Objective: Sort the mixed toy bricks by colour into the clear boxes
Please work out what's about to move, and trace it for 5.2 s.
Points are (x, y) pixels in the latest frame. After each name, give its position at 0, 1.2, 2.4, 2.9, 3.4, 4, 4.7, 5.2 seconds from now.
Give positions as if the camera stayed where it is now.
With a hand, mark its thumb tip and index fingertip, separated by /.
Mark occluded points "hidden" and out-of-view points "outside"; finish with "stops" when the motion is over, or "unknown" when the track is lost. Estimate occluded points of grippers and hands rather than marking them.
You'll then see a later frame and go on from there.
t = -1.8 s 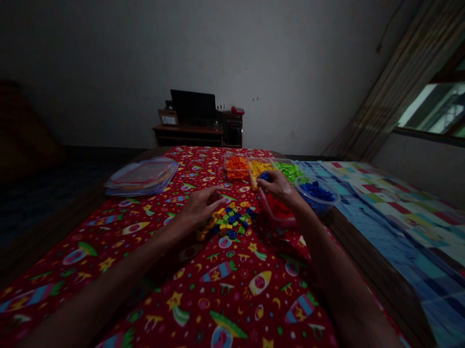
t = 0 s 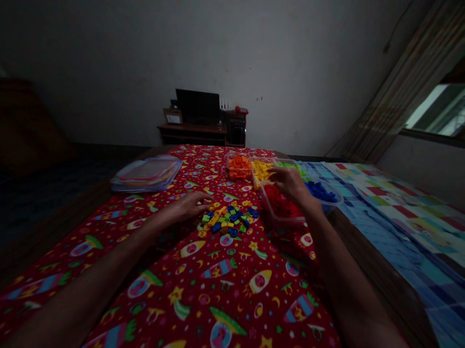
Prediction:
bunch of yellow bricks: hidden (216, 203) hidden (265, 163) hidden hidden hidden hidden
left hand: (210, 206)/(213, 204) (217, 206)/(220, 203) (220, 200)/(224, 184) (215, 191)/(219, 188) (211, 214)/(217, 210) (211, 222)/(220, 215) (220, 214)/(225, 209) (219, 213)/(222, 213)
right hand: (276, 181)/(265, 176) (233, 202)/(230, 205) (212, 194)/(216, 194) (258, 166)/(260, 163) (242, 182)/(237, 186) (226, 228)/(223, 228) (235, 200)/(233, 205) (237, 199)/(231, 201)

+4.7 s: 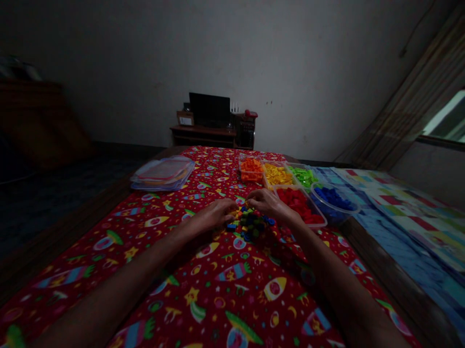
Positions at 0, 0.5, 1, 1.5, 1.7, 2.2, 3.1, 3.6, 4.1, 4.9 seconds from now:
bunch of yellow bricks: hidden (233, 210) (226, 200) (230, 199) (232, 199) (236, 199) (266, 183) hidden hidden hidden
left hand: (233, 216)/(237, 211) (232, 215)/(235, 215) (236, 205)/(235, 204) (235, 212)/(237, 214) (232, 215)/(238, 211) (247, 192)/(245, 199) (238, 183)/(237, 180) (235, 183)/(236, 182) (220, 224)/(227, 215) (212, 220)/(224, 215)
right hand: (249, 203)/(247, 208) (251, 201)/(244, 203) (256, 196)/(253, 201) (262, 203)/(254, 200) (260, 205)/(252, 204) (239, 212)/(232, 196) (258, 185)/(255, 183) (282, 161)/(281, 162) (252, 207)/(245, 208) (246, 225)/(238, 222)

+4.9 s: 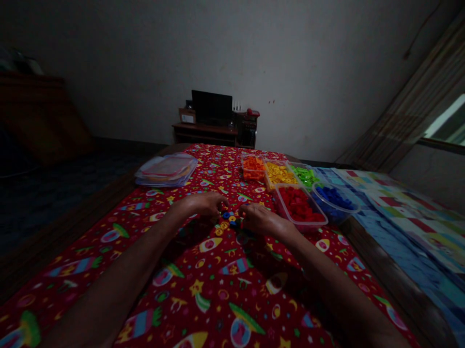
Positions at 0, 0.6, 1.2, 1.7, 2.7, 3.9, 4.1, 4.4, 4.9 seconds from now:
bunch of yellow bricks: (220, 228) (220, 228) (222, 223) (230, 208) (279, 165) hidden hidden hidden hidden
left hand: (215, 216)/(226, 212) (217, 207)/(226, 205) (221, 225)/(223, 223) (232, 212)/(232, 209) (218, 204)/(222, 203) (224, 210)/(228, 204) (223, 210)/(227, 203) (222, 211)/(227, 207) (224, 211)/(229, 207)
right hand: (248, 221)/(240, 218) (248, 219)/(245, 220) (234, 220)/(231, 221) (230, 200)/(230, 208) (277, 164)/(278, 166) (241, 212)/(240, 215) (246, 198)/(243, 200) (251, 157)/(249, 155) (262, 183)/(255, 185)

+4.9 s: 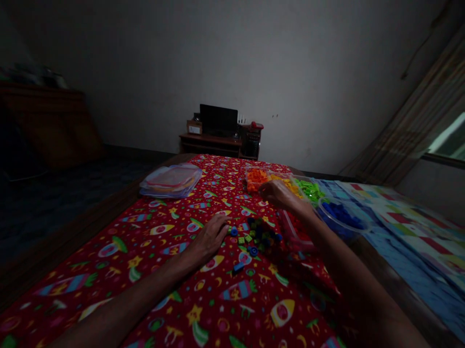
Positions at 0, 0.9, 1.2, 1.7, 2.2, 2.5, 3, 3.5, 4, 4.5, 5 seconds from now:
bunch of green bricks: hidden hidden hidden hidden (239, 224) (240, 227) (313, 185) (319, 185) hidden hidden hidden
left hand: (228, 226)/(233, 221) (231, 232)/(236, 226) (230, 232)/(235, 223) (231, 232)/(234, 222) (237, 228)/(234, 211) (236, 229)/(235, 214) (229, 223)/(230, 214) (229, 223)/(230, 219) (231, 224)/(233, 220) (255, 292)/(274, 283) (242, 242)/(245, 240)
right hand: (267, 198)/(260, 199) (258, 222)/(255, 223) (257, 222)/(256, 225) (252, 220)/(250, 224) (233, 216)/(234, 226) (234, 224)/(237, 226) (302, 180)/(306, 180) (311, 181)/(315, 181) (309, 168)/(308, 169) (263, 217)/(257, 218) (271, 231)/(264, 231)

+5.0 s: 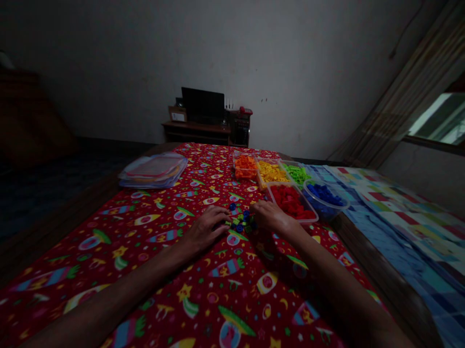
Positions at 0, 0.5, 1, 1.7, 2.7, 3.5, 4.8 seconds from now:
bunch of blue bricks: hidden hidden hidden hidden (227, 221) (321, 181) hidden
left hand: (229, 226)/(232, 224) (228, 223)/(228, 221) (221, 222)/(227, 218) (221, 233)/(227, 228) (225, 223)/(230, 206) (218, 215)/(223, 207) (241, 202)/(240, 192)
right hand: (258, 214)/(251, 215) (254, 213)/(250, 212) (250, 216)/(243, 220) (253, 216)/(248, 216) (224, 222)/(225, 223) (318, 182)/(315, 178) (250, 205)/(244, 204)

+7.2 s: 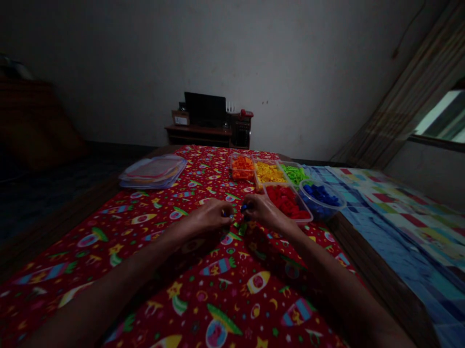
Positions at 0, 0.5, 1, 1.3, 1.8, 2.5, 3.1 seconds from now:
bunch of blue bricks: (244, 208) (235, 210) (251, 197) (304, 168) hidden hidden hidden
small blue brick: hidden hidden (227, 213) (228, 208) (229, 201) (268, 182) hidden
left hand: (230, 218)/(230, 219) (232, 208)/(237, 203) (226, 206)/(230, 204) (224, 214)/(228, 214) (232, 203)/(228, 201) (236, 204)/(234, 204) (227, 221)/(230, 212)
right hand: (247, 213)/(242, 212) (233, 200)/(233, 205) (249, 190)/(253, 186) (301, 165)/(305, 162) (321, 170)/(314, 175) (268, 188)/(264, 185) (289, 180)/(285, 179)

